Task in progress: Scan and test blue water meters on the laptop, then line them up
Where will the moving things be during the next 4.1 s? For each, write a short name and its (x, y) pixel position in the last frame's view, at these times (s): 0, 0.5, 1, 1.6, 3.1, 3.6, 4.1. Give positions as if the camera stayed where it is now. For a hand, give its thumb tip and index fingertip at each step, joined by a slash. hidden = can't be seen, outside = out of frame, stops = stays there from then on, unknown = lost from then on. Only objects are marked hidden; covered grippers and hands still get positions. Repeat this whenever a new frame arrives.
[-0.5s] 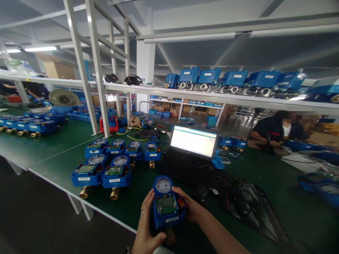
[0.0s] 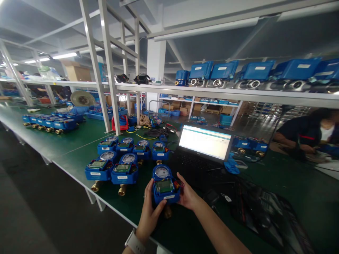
black computer mouse: (258, 214) (256, 209) (254, 206) (259, 209) stops
right hand: (176, 173)/(166, 184) (234, 201)/(231, 193) (248, 206)/(257, 199) (255, 210)/(255, 197) (255, 211)/(253, 198) (254, 212)/(253, 199) (257, 211)/(256, 200)

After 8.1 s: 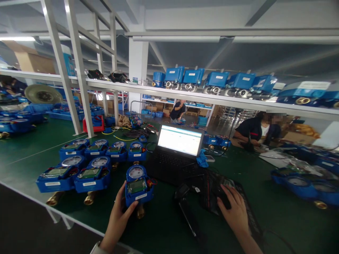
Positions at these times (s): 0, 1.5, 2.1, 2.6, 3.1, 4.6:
black handheld barcode scanner: (185, 202) (185, 202) (185, 212) (168, 232) (181, 202) (179, 205)
left hand: (134, 197)/(125, 182) (138, 201)/(128, 184) (141, 204)/(130, 183) (140, 202)/(130, 183) (138, 200)/(128, 183) (135, 201)/(123, 187)
right hand: (219, 197)/(221, 186) (214, 203)/(213, 199) (181, 236)/(178, 231) (156, 253)/outside (183, 218)/(182, 199) (221, 200)/(220, 189)

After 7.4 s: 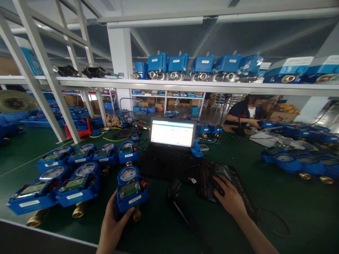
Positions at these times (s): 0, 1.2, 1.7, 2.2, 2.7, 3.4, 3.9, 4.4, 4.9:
right hand: (216, 187)/(214, 177) (216, 187)/(214, 176) (215, 187)/(213, 177) (214, 187)/(212, 176) (215, 187)/(213, 176) (215, 187)/(214, 176) (215, 187)/(214, 176) (214, 188)/(212, 177) (198, 196)/(197, 186)

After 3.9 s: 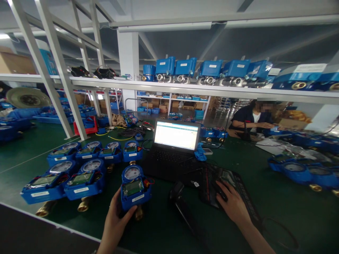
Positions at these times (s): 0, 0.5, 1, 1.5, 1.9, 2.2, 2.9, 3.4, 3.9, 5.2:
black handheld barcode scanner: (180, 200) (180, 200) (180, 200) (178, 204) (161, 236) (168, 222) (178, 200) stops
black computer mouse: (221, 191) (221, 192) (221, 194) (221, 194) (221, 194) (221, 194) (214, 190) (218, 188) (220, 190) (221, 188)
right hand: (218, 192)/(217, 181) (217, 193)/(216, 181) (200, 200)/(200, 190) (176, 221)/(176, 208) outside/(157, 250) unknown

